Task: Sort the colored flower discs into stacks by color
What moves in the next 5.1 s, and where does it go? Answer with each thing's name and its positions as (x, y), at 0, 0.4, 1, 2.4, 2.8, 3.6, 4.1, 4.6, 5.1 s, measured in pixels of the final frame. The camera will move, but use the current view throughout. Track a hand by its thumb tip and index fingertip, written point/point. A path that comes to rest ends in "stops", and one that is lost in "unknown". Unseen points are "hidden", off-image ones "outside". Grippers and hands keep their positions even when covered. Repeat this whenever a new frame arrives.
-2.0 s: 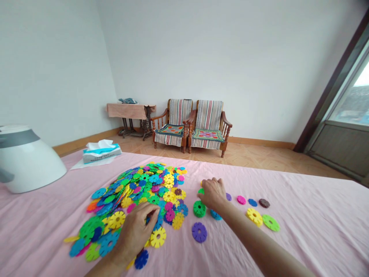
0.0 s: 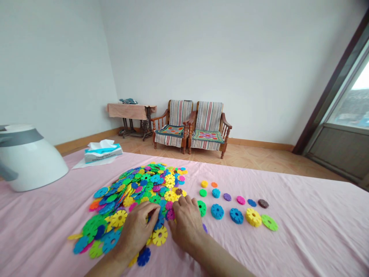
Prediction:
small pink flower disc: (171, 215) (198, 197) (241, 197) (241, 199) (241, 199) (241, 199) hidden hidden hidden
small pink flower disc: (169, 205) (169, 205) (169, 205) (169, 205) (169, 206) (235, 188) (241, 196) stops
right hand: (173, 216)/(174, 214) (199, 199)/(200, 198) (240, 196)/(242, 198) (176, 213)/(175, 206) (170, 207)/(170, 204) (234, 189)/(235, 189) (241, 198)/(241, 197) (241, 198)/(242, 197) (217, 213)/(214, 215)

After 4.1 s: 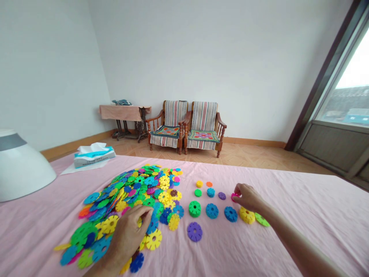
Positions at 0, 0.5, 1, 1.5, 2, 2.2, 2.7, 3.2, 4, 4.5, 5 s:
small yellow flower disc: (175, 219) (175, 219) (175, 219) (175, 219) (171, 223) (170, 232) (167, 256) (180, 224) (199, 181) stops
right hand: (235, 196)/(236, 195) (236, 197)/(236, 196) (211, 213)/(209, 215) (180, 232)/(174, 228) (177, 230)/(171, 225) (174, 240)/(169, 233) (175, 257)/(169, 247) (185, 231)/(181, 219) (197, 181)/(199, 178) stops

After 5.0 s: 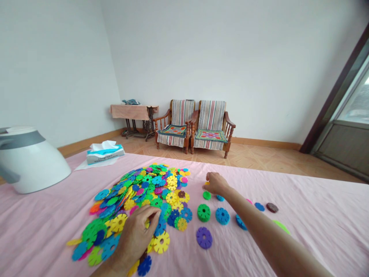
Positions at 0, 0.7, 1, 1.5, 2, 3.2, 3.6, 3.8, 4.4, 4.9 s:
small yellow flower disc: (182, 224) (182, 224) (182, 224) (181, 225) (195, 201) (208, 184) stops
small green flower disc: (177, 222) (177, 222) (177, 222) (177, 222) (177, 222) (177, 222) (177, 222) (177, 222) (178, 226) (179, 231)
right hand: (204, 184)/(207, 181) (202, 188)/(202, 182) (184, 230)/(184, 224) (181, 232)/(183, 225) (196, 205)/(196, 200) (209, 185)/(208, 180) (205, 177)/(202, 175) (189, 214)/(184, 212) (180, 233)/(178, 223) (180, 240)/(178, 228)

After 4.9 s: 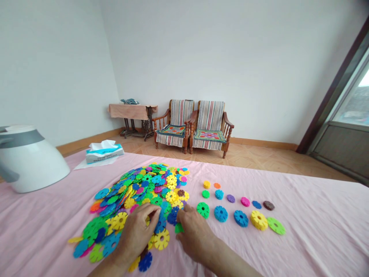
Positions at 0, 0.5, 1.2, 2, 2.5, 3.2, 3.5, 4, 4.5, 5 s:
small green flower disc: (179, 228) (179, 229) (208, 190) (206, 193) stops
small pink flower disc: (183, 178) (183, 178) (183, 178) (183, 178) (183, 178) (183, 178) (183, 178) (183, 178) (208, 181) (247, 196)
right hand: (179, 237)/(178, 225) (187, 234)/(178, 225) (209, 186)/(211, 188) (213, 187)/(210, 188) (202, 193)/(207, 190) (202, 191)/(206, 188) (195, 189)/(196, 186) (181, 180)/(184, 176) (207, 184)/(207, 182) (250, 199)/(246, 197)

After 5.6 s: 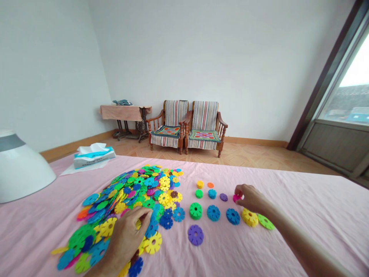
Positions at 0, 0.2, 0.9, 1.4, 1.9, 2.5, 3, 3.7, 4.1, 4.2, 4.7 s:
large blue flower disc: (179, 214) (179, 214) (179, 214) (179, 214) (176, 215) (194, 204) (234, 211) (233, 213) (230, 213) (230, 213) hidden
left hand: (151, 213)/(153, 215) (150, 213)/(152, 215) (161, 226)/(160, 206) (159, 226)/(160, 208) (159, 226)/(160, 208) stops
right hand: (239, 200)/(237, 196) (236, 197)/(235, 191) (191, 230)/(185, 227) (175, 221)/(178, 216) (175, 226)/(178, 207) (196, 212)/(193, 199) (238, 217)/(229, 206) (240, 220)/(229, 206) (228, 217)/(220, 204) (222, 218)/(214, 204) (217, 219)/(213, 208)

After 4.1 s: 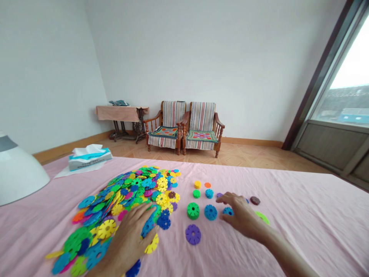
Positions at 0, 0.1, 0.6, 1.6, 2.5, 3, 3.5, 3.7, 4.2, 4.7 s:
large blue flower disc: (210, 212) (210, 212) (211, 211) (212, 210) (231, 211) stops
right hand: (225, 216)/(217, 204) (219, 218)/(212, 204) (215, 218)/(210, 208) (216, 219)/(212, 208) (238, 218)/(230, 205) (236, 222)/(230, 210) (235, 221)/(227, 208) (234, 221)/(227, 209) (233, 223)/(223, 208) (224, 214)/(217, 203)

